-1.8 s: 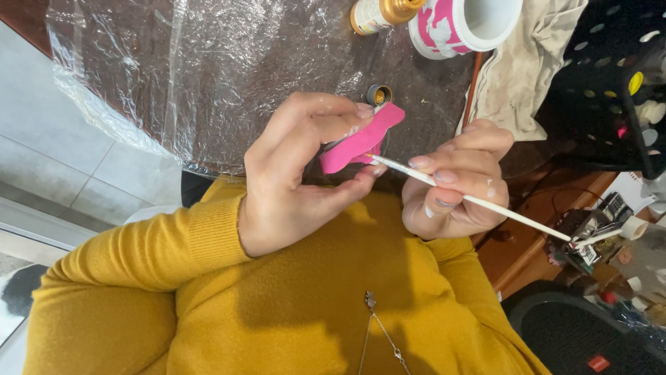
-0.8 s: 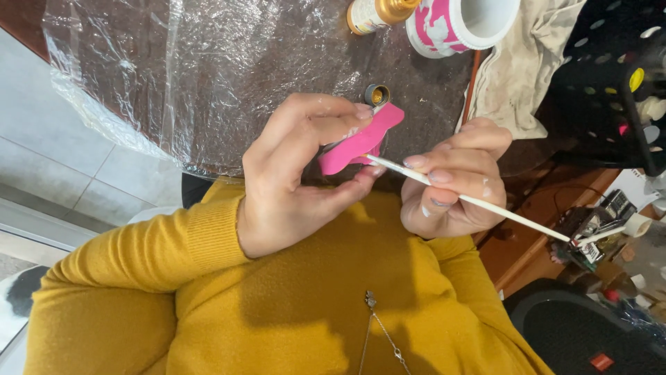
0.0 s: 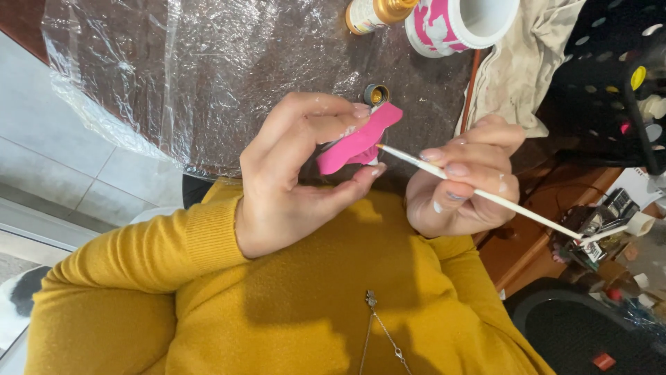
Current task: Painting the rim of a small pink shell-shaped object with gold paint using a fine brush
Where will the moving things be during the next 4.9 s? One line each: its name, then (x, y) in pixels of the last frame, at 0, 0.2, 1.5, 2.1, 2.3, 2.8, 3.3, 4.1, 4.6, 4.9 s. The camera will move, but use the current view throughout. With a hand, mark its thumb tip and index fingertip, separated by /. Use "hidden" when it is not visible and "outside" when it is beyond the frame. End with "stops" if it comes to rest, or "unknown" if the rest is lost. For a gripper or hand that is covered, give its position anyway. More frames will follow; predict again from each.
pink ridged shell-shaped lid with gold rim: (359, 141) (338, 125) (357, 134) (359, 140) (360, 140) (360, 140) (360, 140) (361, 143) stops
fine white paintbrush: (479, 192) (514, 165) (428, 214) (415, 216) (413, 216) (412, 217) (412, 218) (424, 211) (425, 213) (430, 210)
left hand: (381, 161)/(358, 125) (365, 150)/(328, 108) (376, 159)/(348, 122) (376, 166)/(352, 128) (377, 166)/(352, 128) (374, 167)/(350, 131) (377, 170)/(353, 129) stops
right hand: (457, 187)/(452, 175) (489, 151)/(476, 143) (421, 217)/(428, 208) (410, 216)/(412, 209) (409, 215)/(412, 209) (407, 215)/(411, 210) (407, 218)/(410, 211) (420, 216)/(424, 205) (421, 215)/(423, 207) (426, 213)/(428, 205)

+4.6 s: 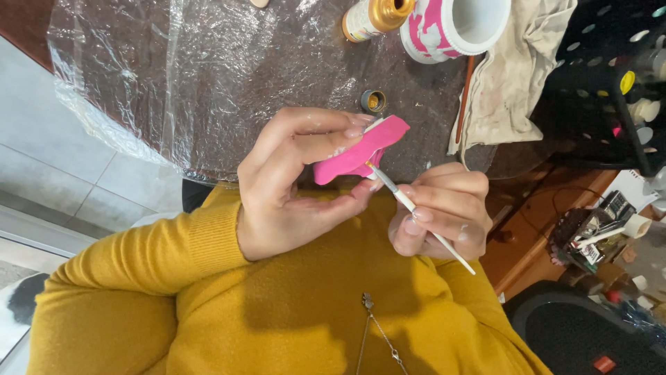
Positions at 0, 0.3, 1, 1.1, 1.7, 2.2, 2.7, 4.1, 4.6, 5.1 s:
pink ridged shell-shaped lid with gold rim: (360, 152) (362, 153) (365, 154) (365, 154) (366, 154) (367, 156) (367, 156) (332, 123) (338, 126) (347, 132)
fine white paintbrush: (420, 218) (425, 216) (427, 218) (431, 215) (429, 220) (434, 216) (432, 217) (472, 118) (447, 114) (477, 162)
left hand: (377, 175)/(353, 139) (377, 176)/(353, 140) (380, 178)/(356, 141) (381, 179)/(357, 142) (380, 178)/(356, 145) (380, 181)/(358, 147) (378, 181)/(358, 149) (344, 141)/(308, 92) (353, 149)/(319, 98) (362, 158)/(331, 101)
right hand: (417, 220)/(419, 212) (421, 219)/(423, 210) (427, 221)/(427, 211) (428, 217)/(430, 209) (425, 223)/(427, 215) (433, 219)/(436, 211) (431, 221)/(435, 210) (452, 114)/(433, 113) (426, 110)/(414, 111) (468, 163)/(458, 151)

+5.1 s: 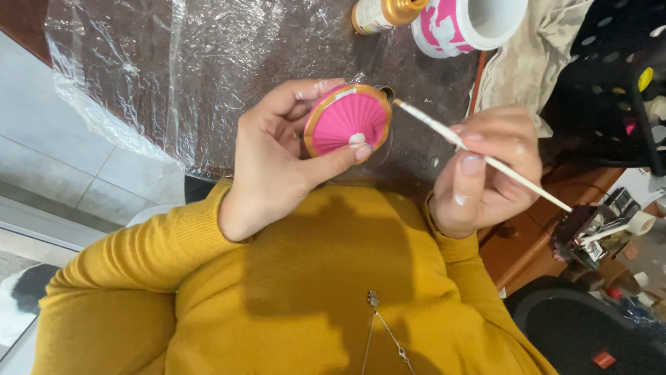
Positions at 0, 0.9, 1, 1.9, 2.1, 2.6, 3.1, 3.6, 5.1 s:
pink ridged shell-shaped lid with gold rim: (349, 125) (351, 131) (351, 131) (328, 121) (330, 124) (345, 127) (350, 132) stops
fine white paintbrush: (483, 156) (418, 181) (414, 180) (465, 123) (453, 117) (467, 160) (438, 150) (427, 177) (455, 158)
left hand: (364, 152)/(333, 93) (371, 164)/(350, 96) (372, 163)/(350, 97) (347, 143)/(310, 84) (350, 146)/(317, 91) (364, 153)/(330, 99) (369, 164)/(341, 105) (369, 162)/(343, 104) (370, 160)/(342, 100)
right hand: (474, 157)/(464, 145) (400, 170)/(400, 168) (397, 171)/(398, 169) (443, 111)/(438, 114) (434, 107)/(424, 106) (454, 158)/(450, 150) (422, 144)/(422, 144) (410, 171)/(412, 167) (437, 148)/(438, 145)

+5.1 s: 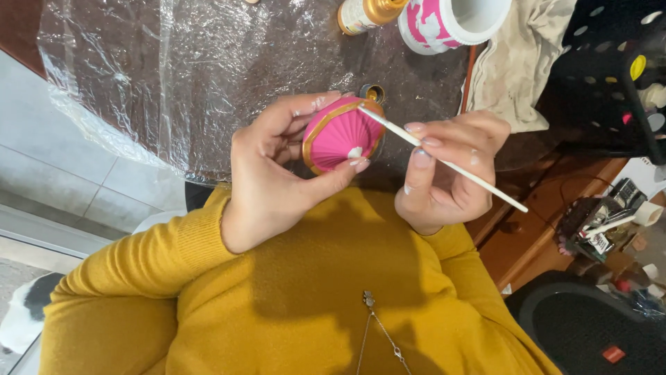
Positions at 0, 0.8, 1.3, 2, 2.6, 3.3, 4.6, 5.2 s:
pink ridged shell-shaped lid with gold rim: (343, 135) (334, 103) (347, 105) (368, 164) (371, 174) stops
fine white paintbrush: (443, 158) (438, 114) (446, 116) (576, 196) (588, 188) stops
left hand: (363, 163)/(333, 105) (336, 117)/(326, 66) (349, 124)/(338, 89) (382, 199)/(388, 133) (384, 210)/(395, 149) (385, 210)/(398, 149) (391, 206)/(401, 155) (385, 211)/(399, 148)
right hand: (425, 149)/(427, 146) (396, 121)/(395, 115) (403, 119)/(405, 112) (520, 188)/(505, 185) (511, 183)/(485, 183) (514, 179)/(482, 178) (512, 180)/(482, 179) (514, 185)/(484, 184)

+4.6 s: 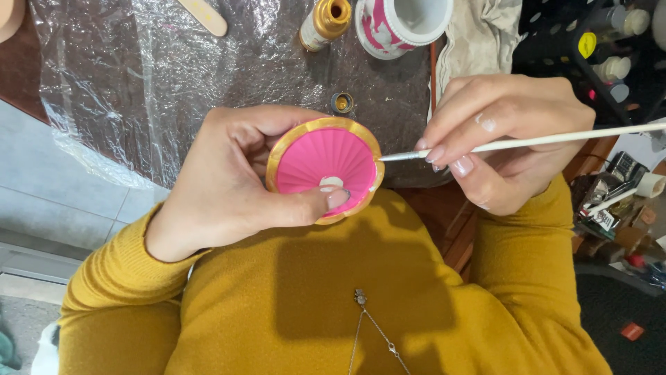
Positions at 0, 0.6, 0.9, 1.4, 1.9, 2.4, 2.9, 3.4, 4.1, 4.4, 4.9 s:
fine white paintbrush: (523, 143) (524, 146) (523, 147) (523, 155) (523, 169) (509, 210) (488, 237) (488, 238) (496, 240) (490, 241) (523, 239)
right hand: (449, 151)/(430, 157) (452, 156)/(433, 162) (450, 156)/(431, 162) (452, 167)/(436, 168) (453, 172)/(436, 175) (444, 203)/(425, 200) (431, 220)/(418, 214) (430, 225)/(417, 216) (442, 224)/(420, 220) (433, 221)/(416, 216) (457, 214)/(442, 223)

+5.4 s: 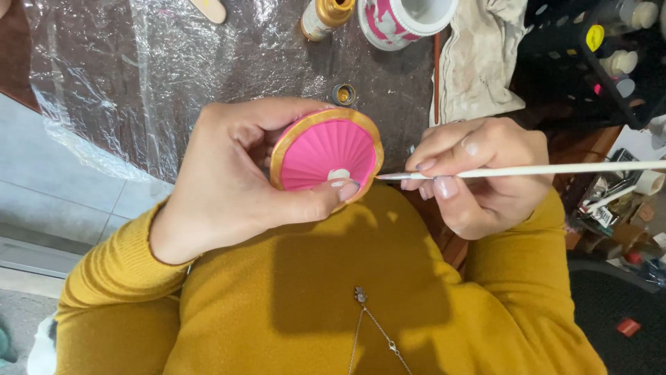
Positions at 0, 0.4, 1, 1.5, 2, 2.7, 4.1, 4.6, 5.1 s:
pink ridged shell-shaped lid with gold rim: (327, 159) (329, 160) (330, 163) (331, 168) (326, 170) (327, 170) (331, 178) stops
fine white paintbrush: (526, 171) (526, 190) (530, 180) (534, 173) (483, 253) (529, 261) (531, 126) (518, 205) (521, 203)
left hand: (352, 190)/(352, 135) (349, 191)/(351, 131) (351, 194)/(350, 134) (351, 200)/(351, 139) (347, 198)/(350, 144) (344, 198)/(345, 144) (352, 207)/(362, 155) (348, 209)/(361, 151) (348, 212)/(363, 151)
right hand: (438, 177)/(429, 164) (441, 191)/(430, 176) (452, 181)/(439, 167) (448, 174)/(435, 163) (433, 220)/(436, 203) (436, 216)/(431, 209) (436, 141)/(431, 139) (436, 177)/(417, 166) (434, 183)/(421, 173)

